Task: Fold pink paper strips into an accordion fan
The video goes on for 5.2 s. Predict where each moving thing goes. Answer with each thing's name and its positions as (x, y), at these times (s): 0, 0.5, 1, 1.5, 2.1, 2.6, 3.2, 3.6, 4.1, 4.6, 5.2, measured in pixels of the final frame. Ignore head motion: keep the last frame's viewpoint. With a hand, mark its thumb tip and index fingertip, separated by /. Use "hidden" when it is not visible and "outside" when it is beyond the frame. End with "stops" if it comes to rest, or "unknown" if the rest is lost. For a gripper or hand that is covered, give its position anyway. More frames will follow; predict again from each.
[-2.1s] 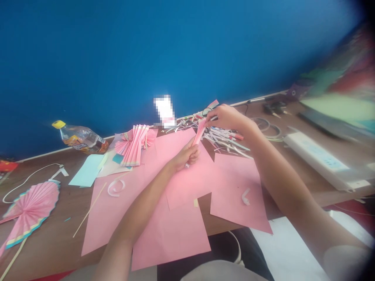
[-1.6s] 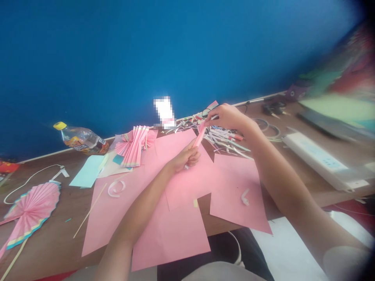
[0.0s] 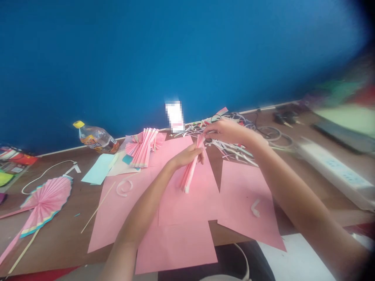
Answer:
accordion-folded pink paper strip: (192, 165) (187, 174) (188, 170) (186, 172) (188, 171) (188, 172) (188, 174) (187, 177) (188, 175) (192, 176) (193, 174)
small black-handled scissors: (210, 130) (208, 136) (207, 134) (205, 135) (204, 136) (204, 137) (201, 142) (206, 137) stops
left hand: (205, 149)/(210, 149) (204, 143)/(208, 150) (203, 141)/(206, 146) (199, 136)/(202, 139) (198, 137)/(198, 143) (199, 137)/(200, 146) (198, 141)/(193, 147) (203, 139)/(206, 149) (204, 139)/(205, 145) (201, 138)/(203, 145) (196, 136)/(199, 143)
right hand: (207, 135)/(204, 137) (206, 139)/(204, 141) (207, 136)/(204, 136) (204, 137)/(203, 139) (204, 138)/(202, 138) (204, 137)/(202, 138) (201, 144)/(202, 147) (208, 139)/(205, 139) stops

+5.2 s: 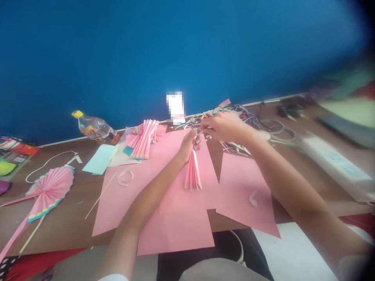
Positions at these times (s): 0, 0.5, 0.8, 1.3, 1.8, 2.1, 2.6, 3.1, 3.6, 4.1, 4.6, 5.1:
accordion-folded pink paper strip: (193, 165) (192, 168) (192, 168) (192, 169) (179, 165) (174, 166) (188, 159) (186, 161) (183, 158) (186, 155) (183, 154) (186, 149)
small black-handled scissors: (206, 127) (209, 126) (209, 126) (209, 127) (207, 130) (207, 132) (219, 113) (206, 120) (199, 133) (204, 133) stops
left hand: (197, 128)/(200, 135) (203, 130)/(206, 138) (203, 131)/(206, 138) (208, 133)/(208, 141) (203, 135)/(208, 142) (202, 135)/(204, 145) (187, 124)/(192, 127) (189, 134)/(190, 132) (178, 127)/(183, 132) (171, 128)/(177, 127) stops
right hand: (207, 128)/(205, 131) (211, 128)/(206, 129) (210, 127)/(207, 129) (211, 130)/(209, 130) (207, 131)/(206, 135) (207, 134)/(205, 139) (216, 117)/(208, 120) (206, 122)/(200, 118) (198, 139)/(196, 135) (188, 145)/(189, 147) (180, 155)/(188, 159) (191, 155)/(190, 150)

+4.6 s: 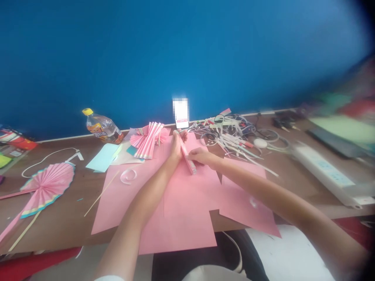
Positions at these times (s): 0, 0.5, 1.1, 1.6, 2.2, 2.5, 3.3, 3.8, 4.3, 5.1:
accordion-folded pink paper strip: (187, 155) (190, 151) (191, 146) (192, 139) (187, 147) (188, 150) (194, 158) (198, 150) (193, 148) (211, 127)
left hand: (176, 131)/(181, 130) (177, 132)/(182, 131) (178, 129)/(184, 129) (193, 136)/(197, 143) (178, 131)/(183, 132) (176, 132)/(181, 134) (188, 132)/(193, 136) (193, 133)/(199, 135) (190, 133)/(194, 136) (207, 152)/(204, 152)
right hand: (185, 156)/(192, 160) (195, 157)/(194, 152) (202, 160)/(204, 156) (198, 153)/(196, 148) (195, 160)/(193, 157) (193, 159)/(196, 161) (194, 156)/(193, 148) (198, 149)/(201, 146) (196, 153)/(197, 146) (208, 140)/(207, 141)

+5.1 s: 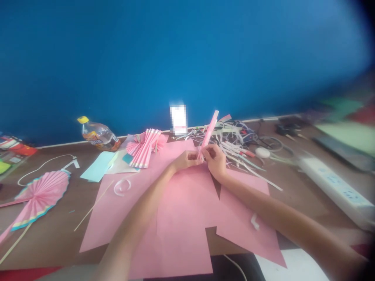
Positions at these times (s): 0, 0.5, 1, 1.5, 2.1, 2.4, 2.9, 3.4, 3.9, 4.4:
accordion-folded pink paper strip: (208, 136) (207, 132) (196, 127) (207, 125) (199, 127) (193, 128) (190, 138) (189, 141) (190, 135) (190, 135)
left hand: (203, 163)/(201, 163) (201, 156)/(201, 156) (200, 154)/(198, 156) (201, 153)/(200, 155) (202, 155)/(201, 156) (199, 152)/(197, 159) (198, 149)/(196, 152) (195, 148)/(196, 152) (198, 151)/(195, 156) (198, 151)/(194, 156)
right hand: (204, 150)/(205, 151) (204, 151)/(204, 150) (203, 153)/(199, 151) (204, 149)/(201, 152) (203, 153)/(202, 151) (202, 155)/(199, 153) (202, 155)/(198, 153) (202, 154)/(199, 153) (200, 154)/(199, 154) (201, 154)/(199, 157)

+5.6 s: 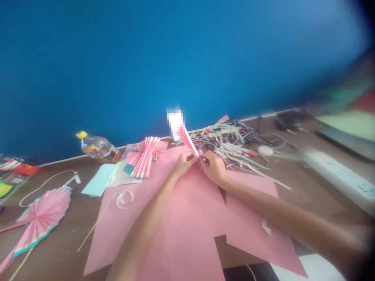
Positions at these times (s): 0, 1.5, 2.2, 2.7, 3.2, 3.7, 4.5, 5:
accordion-folded pink paper strip: (188, 141) (189, 141) (191, 142) (190, 142) (188, 141) (182, 142) (180, 141) (183, 138)

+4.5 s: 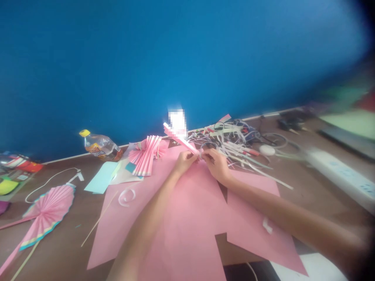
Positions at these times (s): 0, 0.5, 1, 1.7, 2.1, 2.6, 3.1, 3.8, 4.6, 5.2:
accordion-folded pink paper strip: (181, 140) (184, 136) (185, 136) (187, 136) (187, 136) (190, 136) (191, 135) (192, 137) (197, 137) (194, 138)

